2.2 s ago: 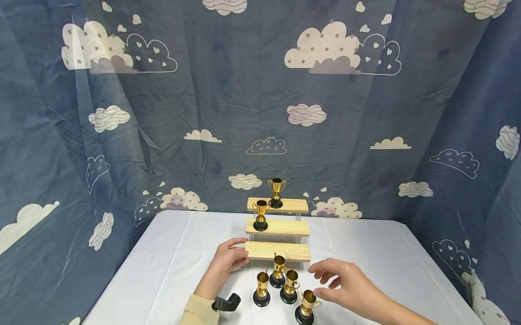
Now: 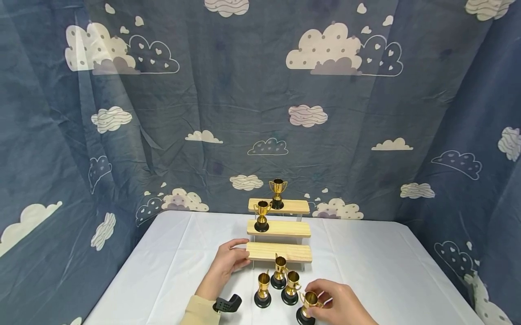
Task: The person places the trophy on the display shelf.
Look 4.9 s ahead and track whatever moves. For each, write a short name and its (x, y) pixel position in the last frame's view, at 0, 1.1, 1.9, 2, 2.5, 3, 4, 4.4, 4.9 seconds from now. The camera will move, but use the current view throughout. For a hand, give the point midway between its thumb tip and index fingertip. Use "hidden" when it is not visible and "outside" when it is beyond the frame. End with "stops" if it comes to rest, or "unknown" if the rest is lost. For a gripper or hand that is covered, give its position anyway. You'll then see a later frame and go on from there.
small gold trophy with black base: (309, 308) (315, 301) (319, 285) (319, 283) (317, 273) (314, 262) (308, 238) (305, 231) (304, 226)
right hand: (312, 300) (318, 292) (324, 275) (324, 273) (325, 263) (320, 251) (315, 228) (312, 221) (310, 215)

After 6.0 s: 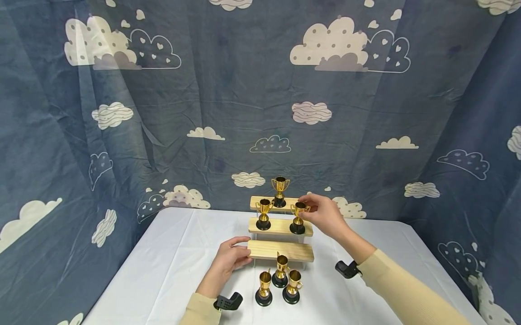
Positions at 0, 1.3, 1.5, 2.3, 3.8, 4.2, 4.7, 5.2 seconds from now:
right hand: (305, 207) (302, 206) (302, 206) (303, 205) (316, 208) (317, 218) (316, 238) (313, 256)

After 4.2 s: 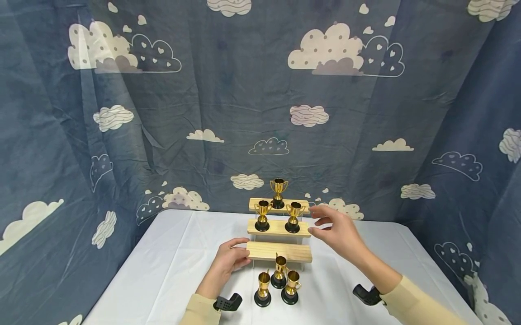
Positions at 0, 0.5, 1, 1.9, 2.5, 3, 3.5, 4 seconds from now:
right hand: (315, 219) (314, 239) (311, 256) (299, 276) stops

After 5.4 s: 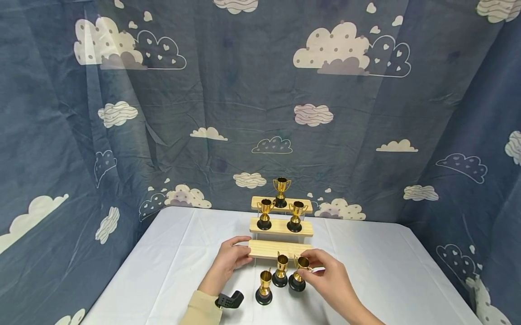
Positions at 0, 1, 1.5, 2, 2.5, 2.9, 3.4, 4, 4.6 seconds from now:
small gold trophy with black base: (300, 274) (302, 266) (300, 262) (299, 259) (298, 252) (295, 245) (290, 237) (280, 234) (271, 235)
right hand: (306, 262) (309, 253) (308, 249) (306, 246) (304, 239) (303, 233) (297, 226) (288, 223) (279, 223)

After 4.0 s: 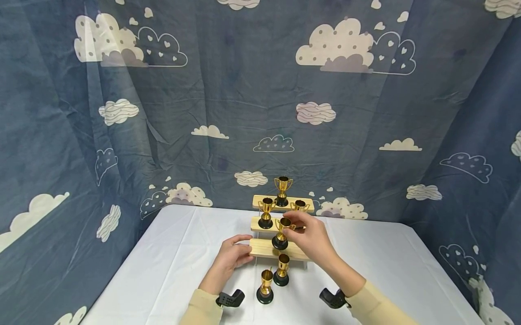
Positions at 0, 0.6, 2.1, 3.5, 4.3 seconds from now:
small gold trophy with black base: (282, 234) (272, 234) (259, 239) stops
right hand: (290, 223) (281, 222) (266, 227) stops

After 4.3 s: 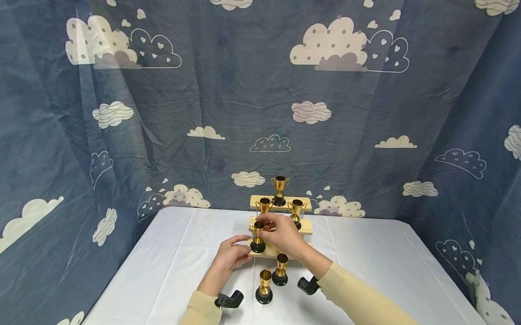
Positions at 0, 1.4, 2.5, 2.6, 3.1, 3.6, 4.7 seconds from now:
right hand: (264, 225) (278, 226) (287, 249) (287, 251) (287, 257) stops

